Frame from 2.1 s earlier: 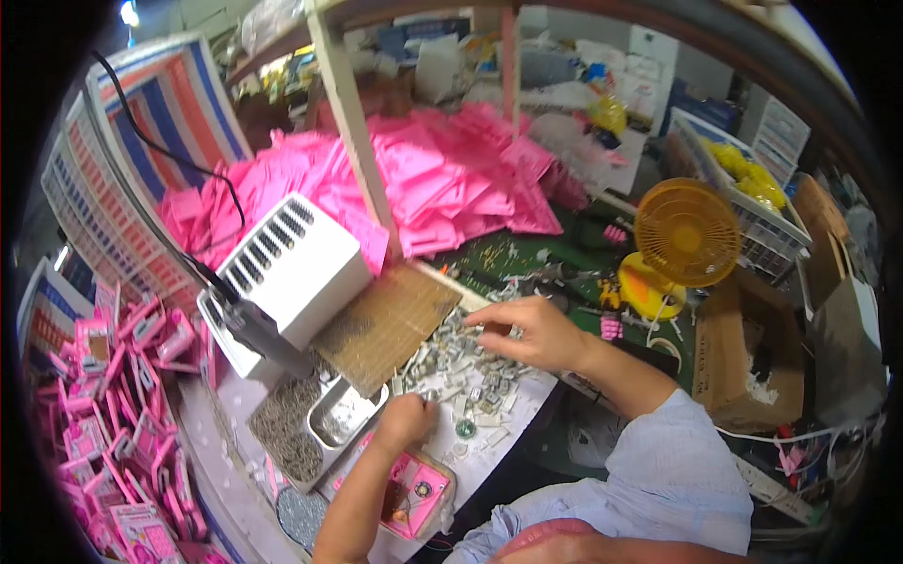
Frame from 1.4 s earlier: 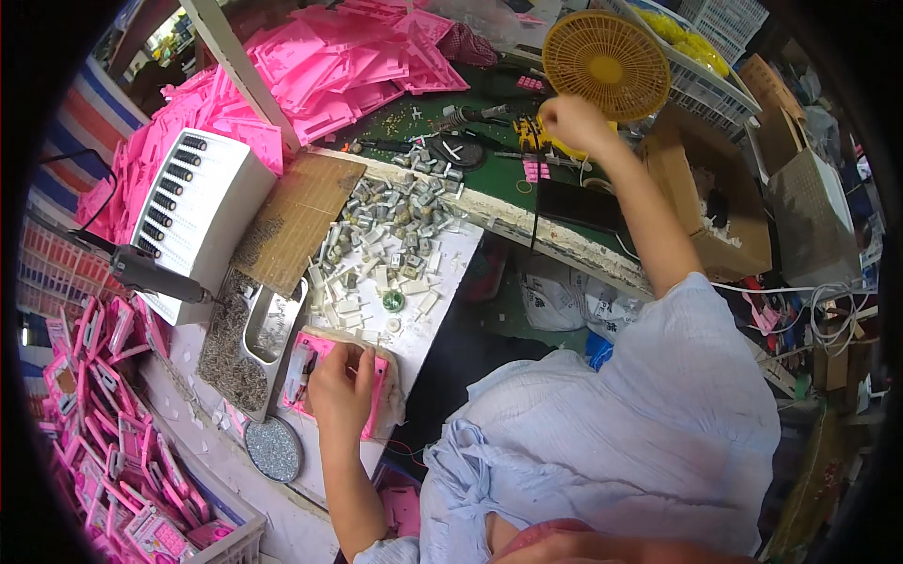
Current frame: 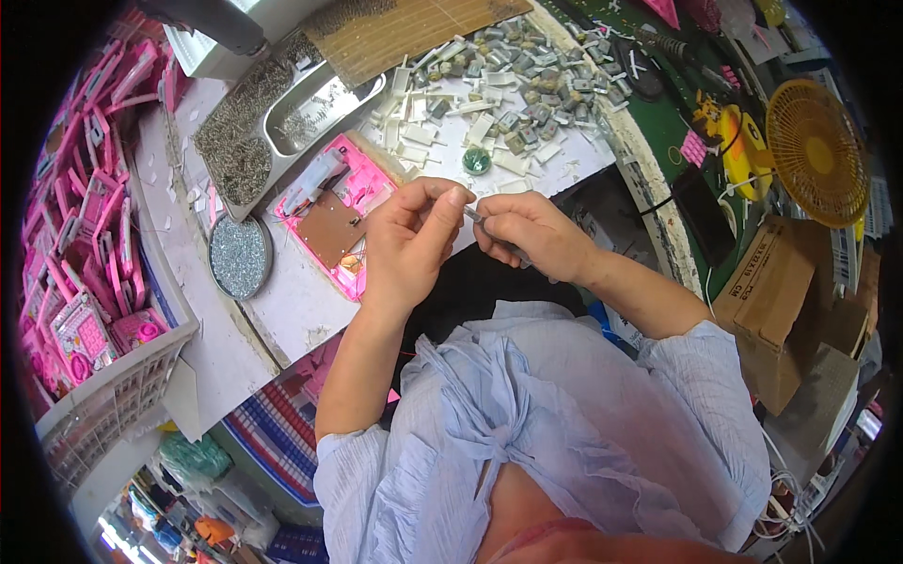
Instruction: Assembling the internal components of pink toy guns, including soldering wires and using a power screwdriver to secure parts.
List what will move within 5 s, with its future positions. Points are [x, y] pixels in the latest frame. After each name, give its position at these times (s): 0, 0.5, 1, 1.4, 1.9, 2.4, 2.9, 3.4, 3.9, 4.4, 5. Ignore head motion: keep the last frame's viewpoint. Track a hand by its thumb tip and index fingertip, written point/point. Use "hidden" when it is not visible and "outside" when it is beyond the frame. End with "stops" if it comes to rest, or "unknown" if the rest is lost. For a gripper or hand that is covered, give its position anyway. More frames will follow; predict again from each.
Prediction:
clear plastic syringe: [497, 235] [509, 244] [521, 256] [515, 256] [510, 253] [510, 252] [510, 250] [554, 235] [571, 200] [537, 244] [523, 244]
clear needle cap: [468, 211] hidden hidden hidden hidden hidden hidden hidden hidden hidden [486, 260]
left hand: [457, 190]/[468, 195] [313, 175]/[339, 172] [529, 308]/[516, 221] [535, 305]/[525, 221] [529, 299]/[523, 231] [529, 293]/[527, 228] [529, 289]/[524, 227] [541, 290]/[502, 178] [514, 279]/[478, 187] [550, 276]/[530, 186] [534, 279]/[527, 214]
right hand: [490, 226]/[490, 251] [510, 232]/[520, 261] [513, 189]/[486, 213] [504, 184]/[479, 205] [501, 183]/[477, 205] [501, 183]/[475, 207] [502, 182]/[475, 210] [503, 195]/[499, 165] [510, 182]/[508, 158] [511, 217]/[493, 186] [500, 226]/[489, 185]

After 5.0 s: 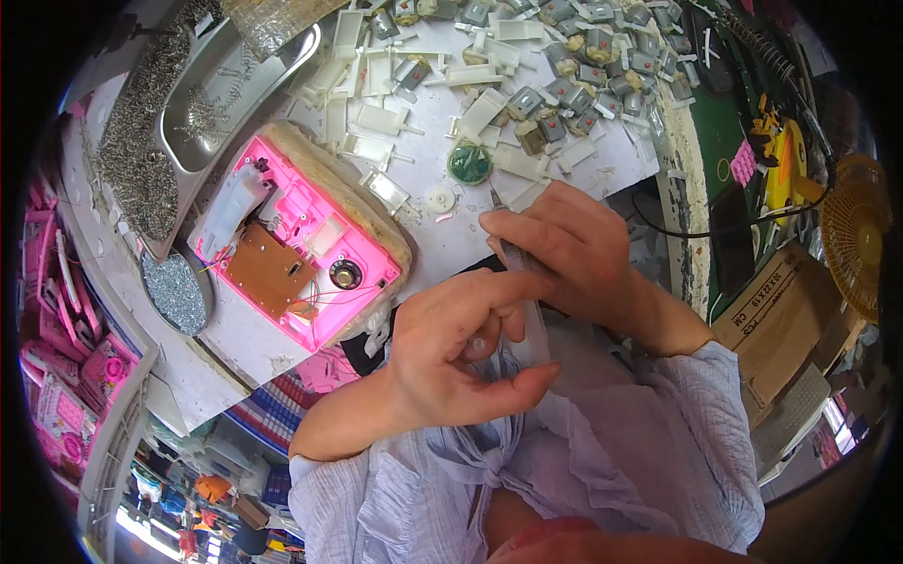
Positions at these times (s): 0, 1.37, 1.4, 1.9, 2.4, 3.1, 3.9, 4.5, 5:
clear plastic syringe: [522, 275] [582, 210] [579, 210] [584, 225] [534, 283] [519, 274] [579, 231] [571, 226] [536, 280]
clear needle cap: [478, 344] [430, 340] [424, 337] [411, 328] hidden hidden hidden hidden hidden
left hand: [538, 367]/[542, 284] [506, 368]/[451, 226] [500, 364]/[441, 225] [467, 322]/[438, 276] [542, 377]/[530, 260] [537, 365]/[548, 285] [527, 364]/[522, 299] [519, 346]/[522, 307] [561, 350]/[548, 240]
right hand: [496, 267]/[488, 217] [516, 206]/[519, 182] [515, 203]/[520, 181] [514, 209]/[514, 182] [507, 260]/[492, 220] [508, 258]/[487, 222] [519, 218]/[516, 186] [516, 211]/[513, 178] [513, 250]/[495, 216]

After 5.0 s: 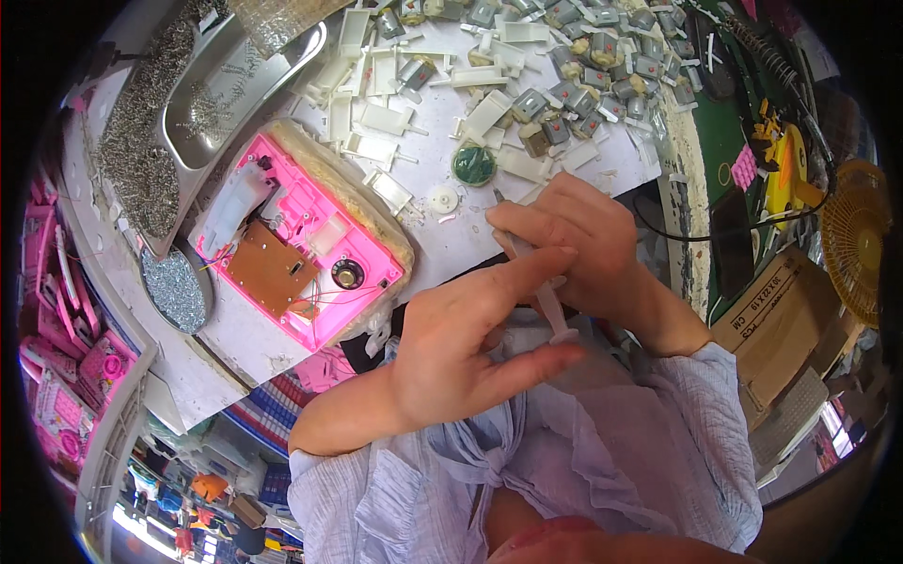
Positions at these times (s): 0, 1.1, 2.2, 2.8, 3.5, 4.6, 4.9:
clear plastic syringe: [539, 282] [585, 233] [539, 284] [525, 272] [612, 196] [586, 213] [584, 205]
clear needle cap: hidden hidden hidden [482, 355] [414, 334] [422, 336] [424, 337]
left hand: [563, 352]/[552, 243] [531, 361]/[491, 238] [553, 367]/[541, 254] [547, 349]/[548, 272] [480, 351]/[405, 229] [482, 324]/[454, 277] [483, 322]/[458, 284]
right hand: [516, 252]/[499, 217] [519, 219]/[515, 185] [512, 253]/[497, 219] [511, 265]/[495, 221] [539, 200]/[542, 177] [523, 198]/[519, 173] [524, 198]/[521, 173]

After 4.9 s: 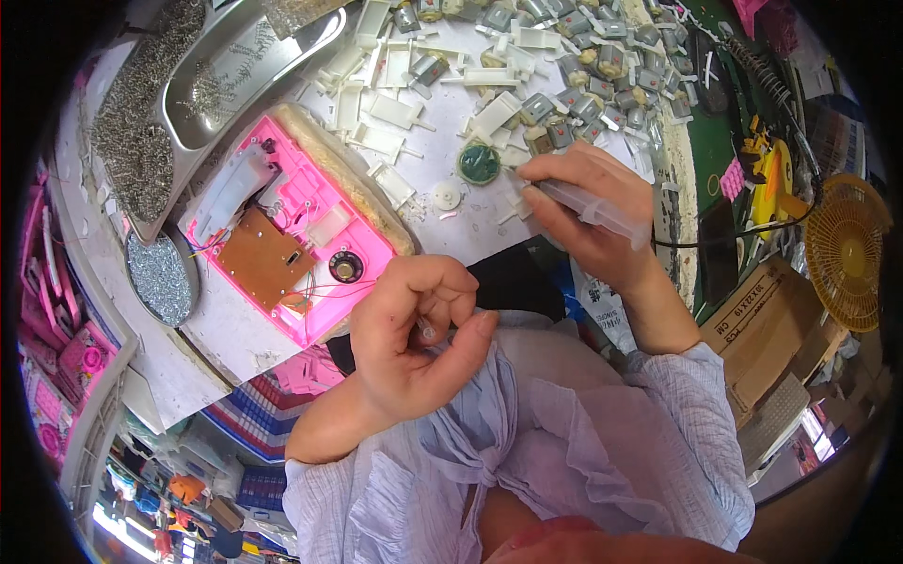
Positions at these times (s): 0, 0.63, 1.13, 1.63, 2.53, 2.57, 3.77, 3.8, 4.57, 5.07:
clear plastic syringe: [587, 207] [586, 206] [546, 261] [537, 268] [677, 295] [678, 304] [618, 381] [623, 378] hidden hidden
clear needle cap: [426, 331] [427, 332] [452, 333] [488, 334] [468, 290] [471, 295] [529, 365] [537, 362] hidden hidden
left hand: [485, 318]/[464, 279] [477, 318]/[460, 282] [525, 342]/[512, 253] [546, 339]/[556, 267] [467, 295]/[479, 273] [469, 297]/[483, 271] [519, 352]/[514, 354] [524, 350]/[518, 353] [416, 337]/[409, 305] [314, 295]/[306, 300]
right hand: [528, 198]/[528, 172] [526, 197]/[526, 172] [515, 239]/[508, 206] [516, 260]/[507, 216] [615, 324]/[608, 276] [614, 332]/[607, 284] [558, 382]/[562, 370] [560, 379]/[563, 367] [768, 239]/[758, 220] [503, 116]/[486, 97]

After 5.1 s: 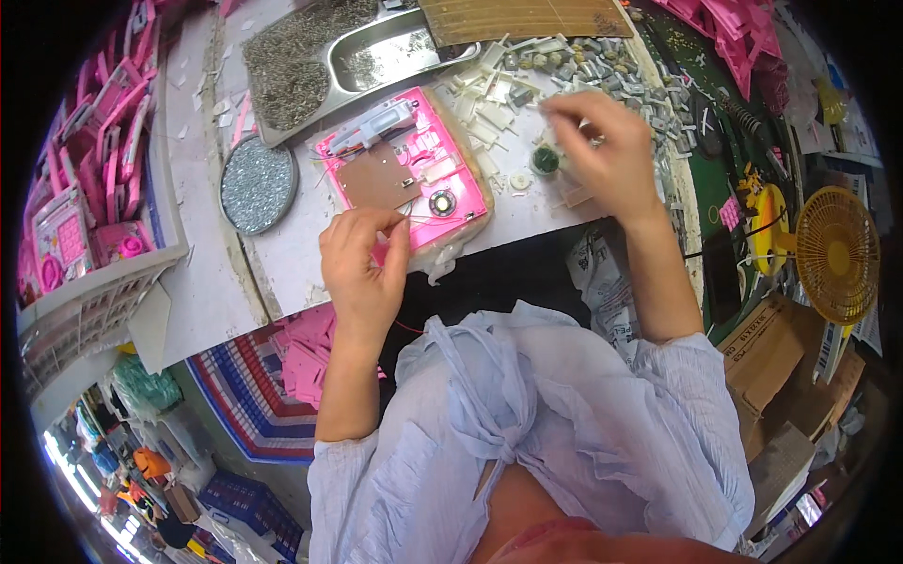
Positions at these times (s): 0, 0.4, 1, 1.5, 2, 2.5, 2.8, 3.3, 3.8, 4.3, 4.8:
small grey motor with white arm: [521, 96] [519, 92] [501, 239] [524, 234] [555, 206] [572, 200] [598, 176] [556, 158] [536, 192] [501, 203] [493, 213]
left hand: [402, 227]/[397, 226] [406, 229]/[398, 224] [483, 245]/[477, 231] [495, 252]/[493, 233] outside outside outside [533, 77]/[537, 71] [486, 239]/[487, 212] [489, 235]/[474, 201] [471, 230]/[465, 214]
right hand: [565, 121]/[556, 109] [538, 97]/[531, 83] [518, 250]/[497, 215] [530, 262]/[511, 210] [554, 234]/[539, 187] [571, 228]/[560, 180] [588, 200]/[586, 158] [562, 171]/[548, 143] [545, 214]/[527, 170] [511, 222]/[488, 185] [502, 232]/[487, 191]

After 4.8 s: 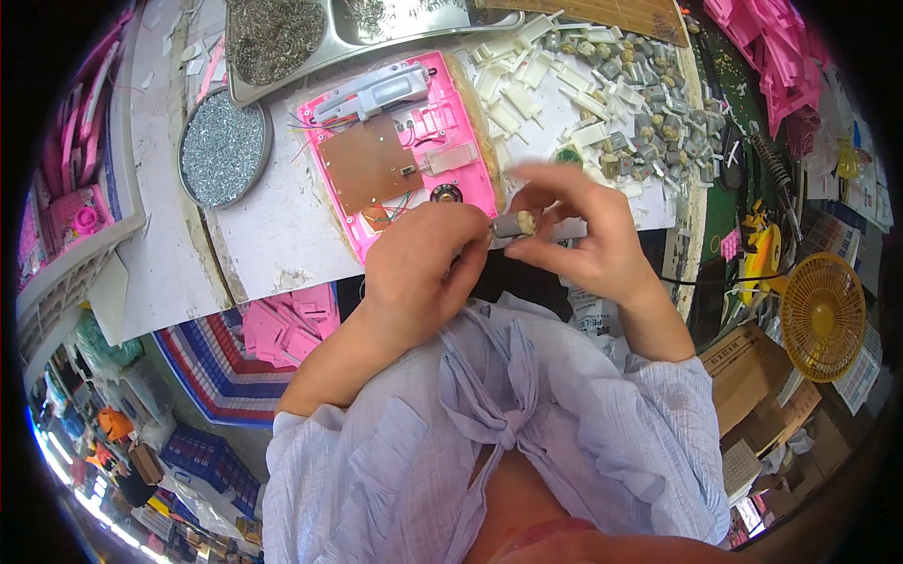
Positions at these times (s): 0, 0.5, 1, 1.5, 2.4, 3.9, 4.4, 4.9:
small grey motor with white arm: [512, 226] [489, 239] [532, 170] [447, 117] hidden [438, 116] [438, 116] hidden
black soldering iron: [780, 183] [780, 183] [780, 183] [780, 183] [780, 183] [784, 199] [723, 155] [491, 81]
thin yellow wire: hidden hidden hidden hidden [360, 165] [422, 135] [403, 131] [420, 109]
left hand: [480, 237]/[480, 222] [461, 244]/[461, 233] [433, 155]/[427, 126] [403, 205]/[402, 177] [363, 172]/[352, 173] [406, 133]/[407, 128] [378, 124]/[380, 123] [415, 120]/[416, 116]
right hand: [515, 245]/[510, 198] [508, 254]/[498, 235] [533, 189]/[539, 158] [453, 130]/[457, 101] [380, 142]/[359, 134] [790, 216]/[787, 205] [798, 325]/[798, 302] [441, 107]/[442, 41]

